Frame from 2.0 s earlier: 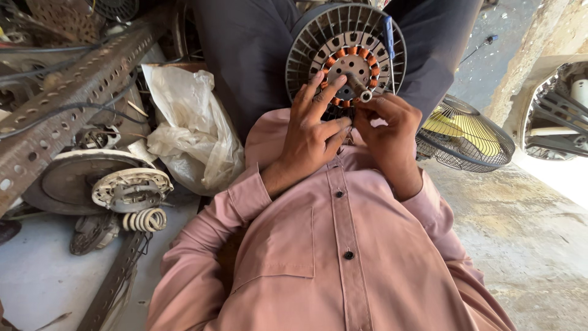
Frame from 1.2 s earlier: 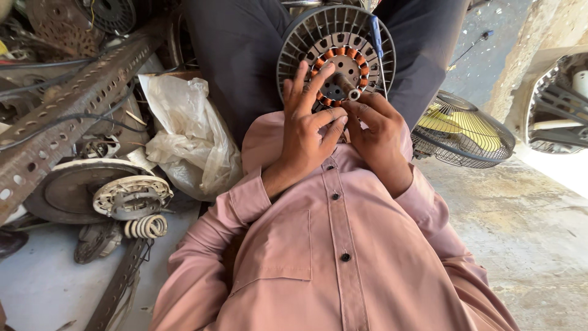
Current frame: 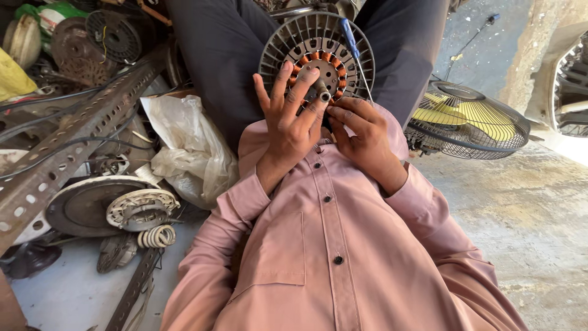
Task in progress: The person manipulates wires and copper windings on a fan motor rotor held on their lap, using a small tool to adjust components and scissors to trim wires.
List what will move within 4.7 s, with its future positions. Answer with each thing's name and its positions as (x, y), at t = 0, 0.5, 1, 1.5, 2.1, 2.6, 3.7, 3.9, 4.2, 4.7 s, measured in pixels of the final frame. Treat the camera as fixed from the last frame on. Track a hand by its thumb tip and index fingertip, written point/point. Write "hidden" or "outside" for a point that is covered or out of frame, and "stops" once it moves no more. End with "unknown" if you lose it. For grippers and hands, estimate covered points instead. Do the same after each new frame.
left hand: (324, 102)/(328, 96) (328, 104)/(330, 104) (314, 101)/(317, 100) (312, 96)/(317, 90) (312, 106)/(304, 92) (321, 101)/(311, 99) (310, 122)/(310, 117) (317, 126)/(309, 111) (317, 112)/(324, 105) (317, 115)/(313, 115)
right hand: (332, 117)/(328, 107) (334, 121)/(332, 112) (332, 124)/(324, 109) (332, 124)/(325, 108) (336, 101)/(338, 95) (356, 107)/(359, 100) (341, 121)/(336, 115) (347, 115)/(351, 113) (363, 108)/(368, 104) (362, 109)/(368, 102)

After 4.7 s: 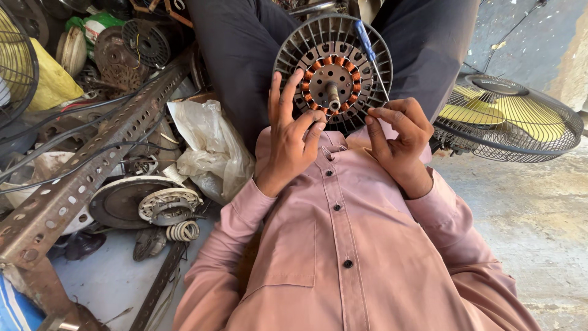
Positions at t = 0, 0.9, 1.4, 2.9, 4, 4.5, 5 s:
fan stator with copper windings and shaft: (332, 85) (324, 79) (321, 75) (332, 82) stops
left hand: (323, 122)/(320, 121) (330, 129)/(327, 128) (316, 125)/(317, 124) (317, 120)/(329, 118) (316, 119)/(314, 118) (314, 113)/(301, 128) (310, 112)/(309, 113)
right hand: (369, 115)/(374, 109) (334, 121)/(339, 123) (339, 121)/(345, 125) (351, 116)/(355, 113) (353, 111)/(357, 112) (349, 116)/(356, 110) (329, 126)/(329, 117)

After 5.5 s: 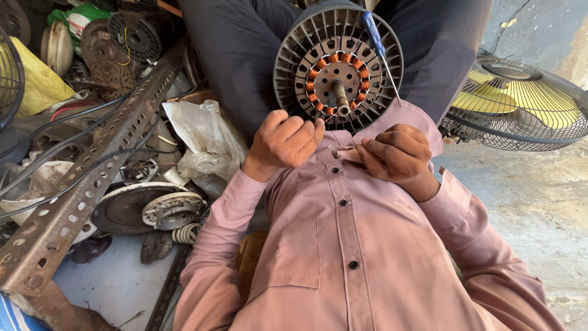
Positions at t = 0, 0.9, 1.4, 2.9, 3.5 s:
fan stator with copper windings and shaft: (337, 82) (335, 90) (288, 96) (329, 94) (344, 93)
blue-handled screwdriver: (380, 51) (380, 51) (378, 60) outside hidden
left hand: (318, 123)/(318, 125) (351, 118)/(349, 93) (255, 86)/(276, 65) (346, 122)/(343, 103) (298, 106)/(287, 80)
right hand: (348, 146)/(364, 143) (379, 134)/(399, 131) (406, 118)/(415, 117) (424, 69)/(427, 73) outside

